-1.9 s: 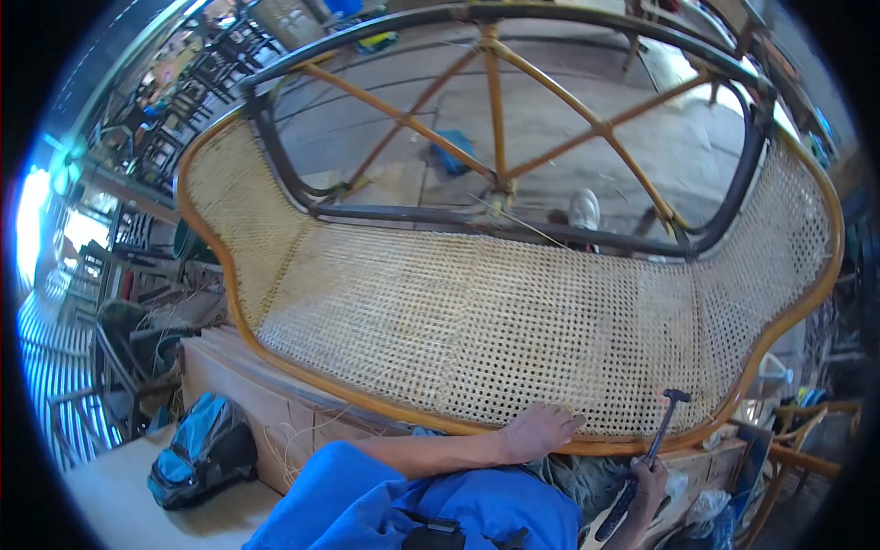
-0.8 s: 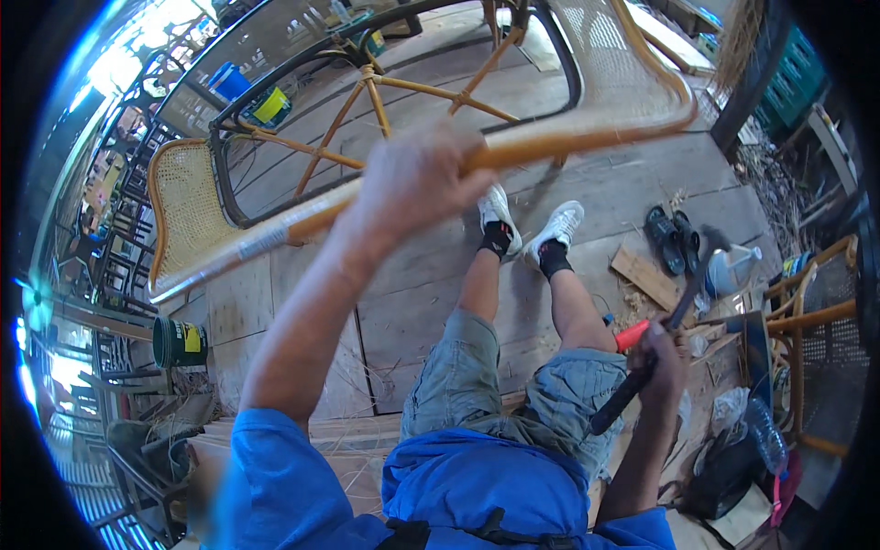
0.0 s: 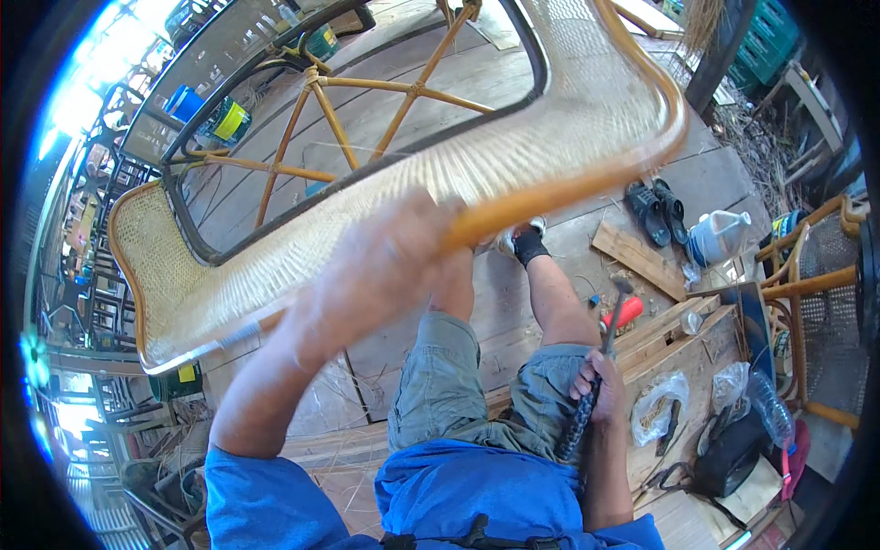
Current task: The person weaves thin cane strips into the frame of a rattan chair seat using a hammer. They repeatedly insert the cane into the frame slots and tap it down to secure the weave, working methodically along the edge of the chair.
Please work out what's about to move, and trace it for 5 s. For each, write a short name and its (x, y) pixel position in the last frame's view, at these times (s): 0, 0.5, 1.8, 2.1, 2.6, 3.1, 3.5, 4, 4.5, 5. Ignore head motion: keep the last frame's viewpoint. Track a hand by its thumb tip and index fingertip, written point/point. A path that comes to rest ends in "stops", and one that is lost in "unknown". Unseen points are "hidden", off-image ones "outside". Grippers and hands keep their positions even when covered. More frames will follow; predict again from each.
rattan bench with woven cane back: (371, 206) (379, 282) (426, 284) stops
hammer with dark blue grip: (600, 368) (652, 395) (629, 131) (630, 132) (618, 125) (624, 130) (619, 131) (624, 137) stops
left hand: (436, 260)/(455, 203) (554, 372)/(574, 343) (536, 322)/(537, 309) stops
right hand: (598, 353)/(593, 360) (653, 385)/(646, 387) (620, 134)/(628, 127) (619, 133)/(634, 131) (607, 131)/(623, 128) (613, 134)/(631, 131) (609, 136)/(625, 134) (611, 139)/(631, 139) stops

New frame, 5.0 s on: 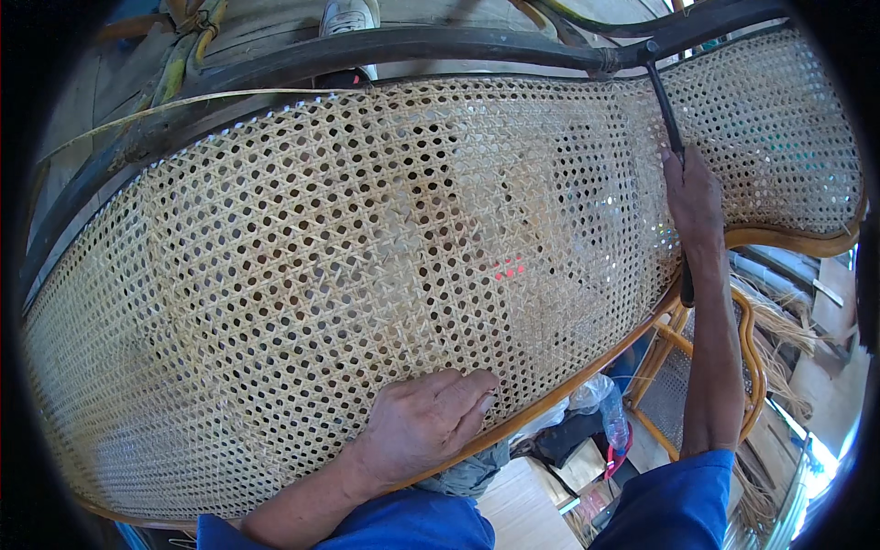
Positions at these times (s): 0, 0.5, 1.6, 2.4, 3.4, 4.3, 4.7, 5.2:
rattan bench with woven cane back: (259, 239) (246, 233) (252, 229) (247, 234) (245, 233) (235, 236) stops
hammer with dark blue grip: (679, 159) (669, 169) (688, 164) (673, 163) (681, 168) (704, 154) stops
right hand: (665, 152)/(676, 164) (659, 167)/(670, 172) (680, 165)/(689, 163) (668, 167)/(679, 166) (674, 170)/(682, 172) (697, 158)/(707, 161) stops

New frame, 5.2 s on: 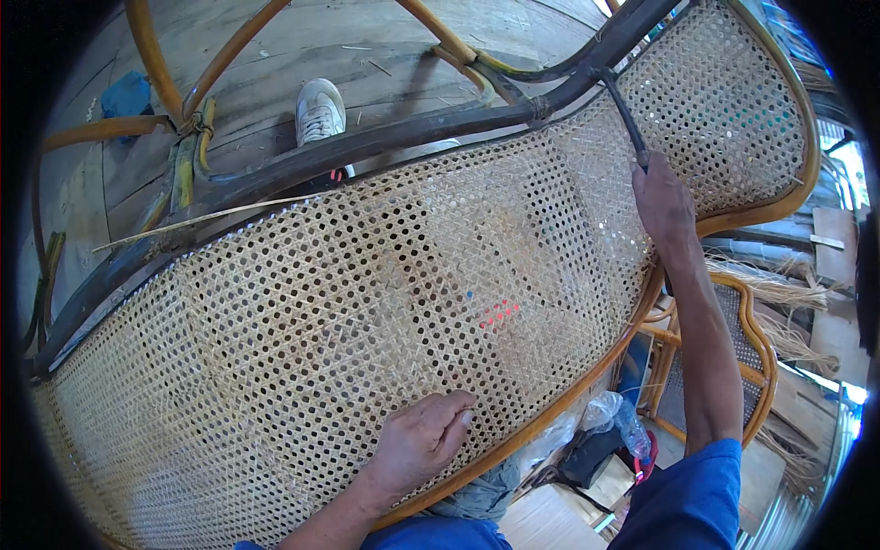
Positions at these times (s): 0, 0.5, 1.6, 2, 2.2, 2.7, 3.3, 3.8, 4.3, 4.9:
rattan bench with woven cane back: (264, 311) (262, 311) (240, 323) (255, 314) (256, 299) (228, 304) (238, 303) stops
hammer with dark blue grip: (643, 162) (639, 159) (593, 337) (607, 339) (608, 336) (590, 330) (677, 209) (672, 160) (669, 159) (658, 162)
left hand: (465, 415)/(470, 399) (463, 413)/(469, 397) (535, 255)/(540, 224) (590, 102)/(594, 79) (595, 108)/(597, 71) (556, 135)/(553, 127) (518, 119)/(488, 106) (518, 122)/(497, 102) (514, 118)/(490, 109) (512, 116)/(486, 106)
right hand: (635, 168)/(648, 168) (634, 167)/(644, 164) (580, 342)/(569, 335) (589, 358)/(571, 345) (589, 356)/(573, 344) (575, 339)/(569, 331) (672, 220)/(680, 221) (668, 161)/(677, 171) (661, 156)/(674, 168) (653, 162)/(666, 175)

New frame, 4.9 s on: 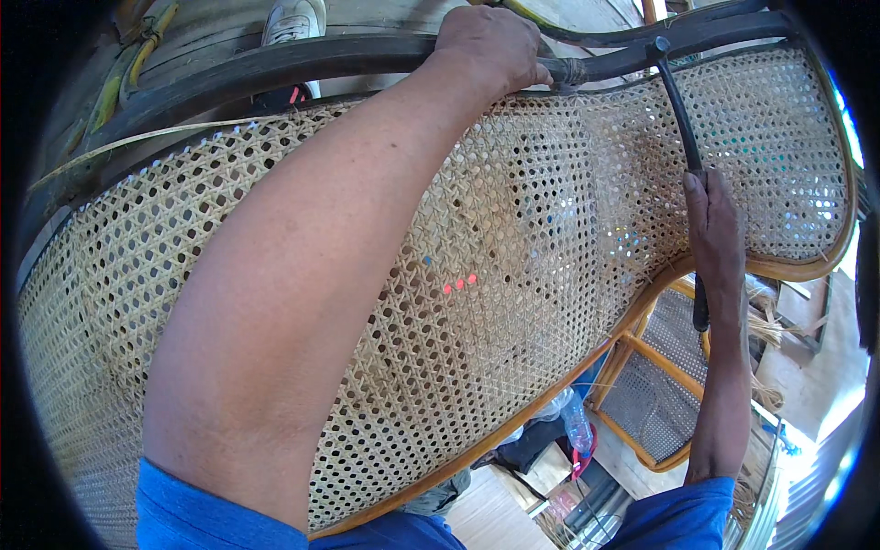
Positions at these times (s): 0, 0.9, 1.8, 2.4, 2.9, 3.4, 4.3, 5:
rattan bench with woven cane back: (154, 261) (149, 271) (113, 300) stops
hammer with dark blue grip: (696, 176) (668, 217) (484, 413) (449, 337) (432, 273) stops
left hand: (541, 69)/(509, 50) (543, 70)/(512, 41) (358, 416)/(360, 392) (343, 403)/(341, 378) (316, 409)/(318, 367) (323, 433)/(329, 391) (356, 458)/(372, 448) (418, 523)/(416, 513)
right hand: (690, 173)/(694, 190) (657, 223)/(663, 225) (399, 452)/(412, 432) (438, 382)/(455, 362) (321, 410)/(324, 386) (325, 425)/(323, 404) (393, 480)/(383, 471) (441, 512)/(431, 506)

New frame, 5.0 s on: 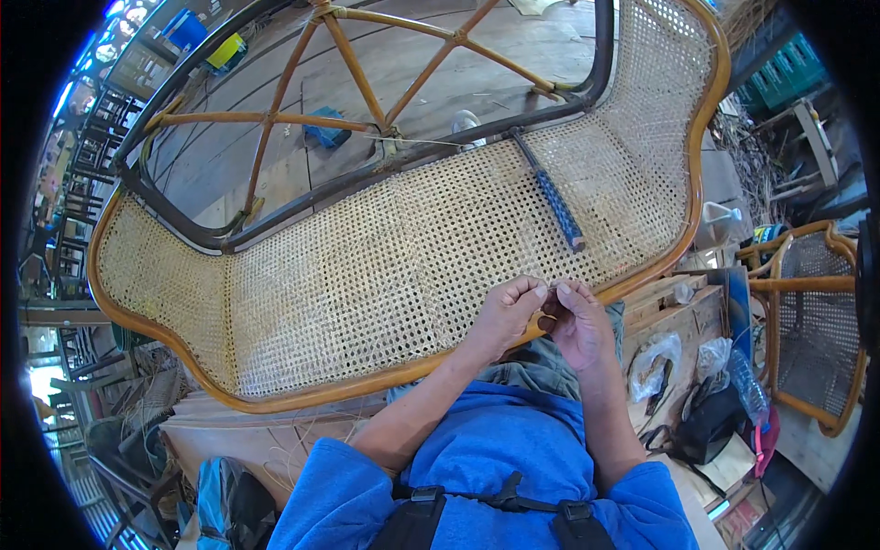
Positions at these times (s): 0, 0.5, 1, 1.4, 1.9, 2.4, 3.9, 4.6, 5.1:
hammer with dark blue grip: (547, 187) (547, 187) (547, 187) (547, 187) (547, 187) (547, 187) (547, 187) (546, 174) (529, 177)
thin cane strip: (419, 142) (419, 142) (419, 142) (425, 135) (428, 136) (427, 136) (431, 134) (442, 133) (445, 131)
left hand: (546, 286)/(550, 295) (524, 281)/(524, 280) (432, 164)/(423, 167) (441, 145)/(437, 147) (442, 144)/(438, 145) (445, 143)/(442, 144) (455, 141)/(451, 142) (458, 153)/(454, 154) (458, 156)/(453, 154)
right hand: (564, 288)/(558, 285) (537, 275)/(532, 275) (505, 155)/(505, 151) (492, 149)/(490, 144) (491, 150)/(487, 145) (493, 153)/(488, 146) (494, 153)/(486, 149) (546, 189)/(551, 183) (525, 187)/(536, 182)

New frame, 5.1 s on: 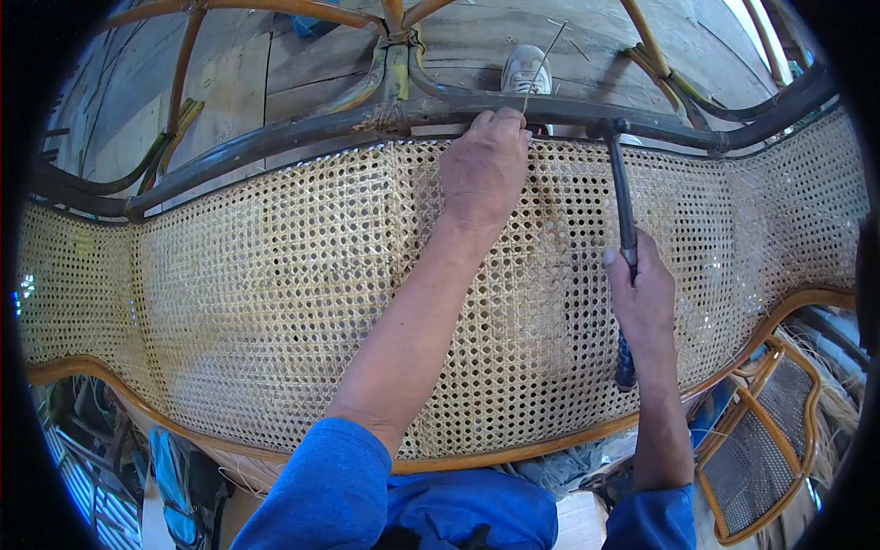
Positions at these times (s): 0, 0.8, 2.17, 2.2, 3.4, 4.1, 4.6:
hammer with dark blue grip: (628, 250) (614, 245) (668, 251) stops
thin cane strip: (528, 96) (522, 100) (471, 110) (471, 110) (471, 110) (491, 90) (496, 87)
left hand: (524, 134)/(515, 125) (526, 135)/(515, 129) (565, 147)/(581, 149) (567, 149)/(581, 152) (532, 162)/(509, 167) (508, 102)/(497, 101) (529, 111)/(524, 106)
right hand: (611, 251)/(625, 243) (598, 243)/(614, 251) (598, 157)/(596, 146) (601, 156)/(598, 146) (589, 143)/(589, 137) (568, 142)/(565, 128) (565, 138)/(564, 125)

